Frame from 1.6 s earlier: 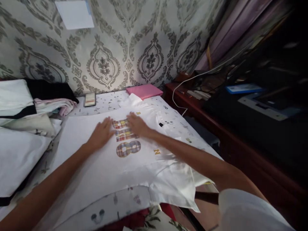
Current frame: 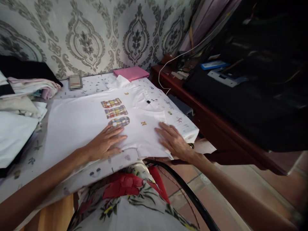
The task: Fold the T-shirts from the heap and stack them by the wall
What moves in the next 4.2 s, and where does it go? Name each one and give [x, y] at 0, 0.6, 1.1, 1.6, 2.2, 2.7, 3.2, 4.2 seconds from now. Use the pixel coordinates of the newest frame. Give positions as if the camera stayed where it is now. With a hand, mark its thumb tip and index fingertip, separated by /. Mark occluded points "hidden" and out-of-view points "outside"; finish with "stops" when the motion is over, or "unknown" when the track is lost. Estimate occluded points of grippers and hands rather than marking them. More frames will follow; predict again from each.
white T-shirt with plaid letters: [107, 123] [109, 122] [111, 121] [111, 121] [111, 121] [111, 121] [112, 116] [113, 118]
left hand: [122, 150]/[128, 138] [144, 149]/[143, 152] [132, 137]/[135, 129] [83, 128]/[78, 119] [70, 102]/[71, 98] [62, 100]/[64, 99] [56, 102]/[61, 102] [60, 101]/[63, 100]
right hand: [162, 137]/[156, 128] [172, 152]/[163, 147] [156, 139]/[146, 135] [123, 143]/[114, 135] [105, 101]/[102, 98] [113, 87]/[109, 87] [121, 81]/[119, 80] [118, 81]/[120, 77]

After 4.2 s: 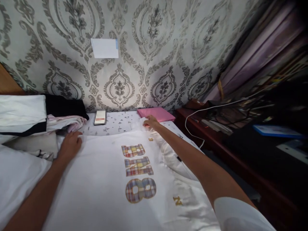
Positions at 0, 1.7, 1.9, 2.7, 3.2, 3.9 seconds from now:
white T-shirt with plaid letters: [130, 173] [132, 211] stops
left hand: [79, 138]/[82, 135] [64, 176]/[69, 172] [81, 159]/[84, 155] [126, 176]/[129, 163] [151, 173]/[151, 174] [89, 166]/[82, 153]
right hand: [141, 122]/[144, 119] [176, 155]/[173, 155] [161, 138]/[159, 137] [151, 153]/[146, 144] [153, 154]/[149, 145] [152, 156]/[148, 145]

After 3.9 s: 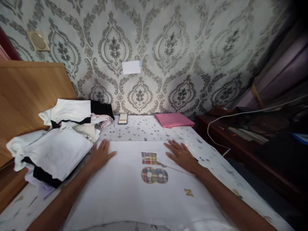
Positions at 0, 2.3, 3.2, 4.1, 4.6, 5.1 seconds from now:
white T-shirt with plaid letters: [144, 178] [140, 166] [144, 165] stops
left hand: [115, 152]/[111, 142] [94, 165]/[94, 159] [97, 160]/[97, 158] [109, 183]/[114, 164] [104, 180]/[111, 164] unknown
right hand: [167, 153]/[164, 144] [184, 159]/[186, 158] [180, 154]/[179, 147] [177, 171]/[173, 159] [220, 181]/[210, 169] [220, 192]/[217, 188]

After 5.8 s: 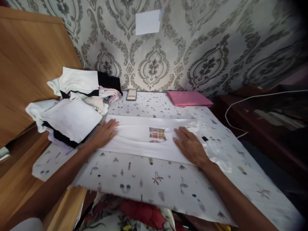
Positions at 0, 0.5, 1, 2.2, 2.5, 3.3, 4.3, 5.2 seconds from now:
white T-shirt with plaid letters: [155, 138] [155, 138] [154, 138] [172, 141] [172, 140] [171, 141] [174, 141] [174, 141]
left hand: [117, 133]/[119, 125] [110, 120]/[112, 116] [110, 120]/[112, 117] [163, 119]/[160, 119] [157, 120]/[159, 119] [158, 118]/[159, 118] [138, 125]/[141, 123] [139, 117]/[139, 117]
right hand: [175, 139]/[175, 131] [103, 166]/[103, 149] [97, 147]/[96, 146] [168, 157]/[159, 142] [170, 157]/[161, 146] [168, 146]/[160, 139] [153, 129]/[152, 122] [150, 126]/[152, 120]

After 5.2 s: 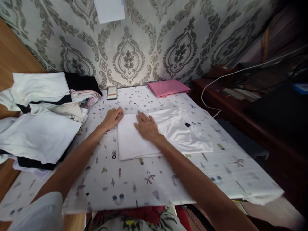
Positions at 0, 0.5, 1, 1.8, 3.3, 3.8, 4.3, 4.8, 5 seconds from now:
white T-shirt with plaid letters: [161, 133] [161, 133] [161, 133] [161, 133] [161, 134] [159, 133] [139, 138] [157, 140] [161, 141]
left hand: [123, 116]/[123, 116] [127, 159]/[130, 158] [115, 171]/[126, 159] [109, 181]/[117, 170] [115, 163]/[115, 164] [125, 123]/[121, 122] [105, 120]/[103, 117] [165, 108]/[160, 105] [173, 112]/[167, 110]
right hand: [136, 123]/[136, 116] [135, 124]/[136, 116] [128, 132]/[128, 124] [128, 133]/[128, 124] [122, 163]/[121, 163] [125, 156]/[123, 155] [107, 164]/[104, 163] [185, 154]/[184, 154] [193, 154]/[191, 154]

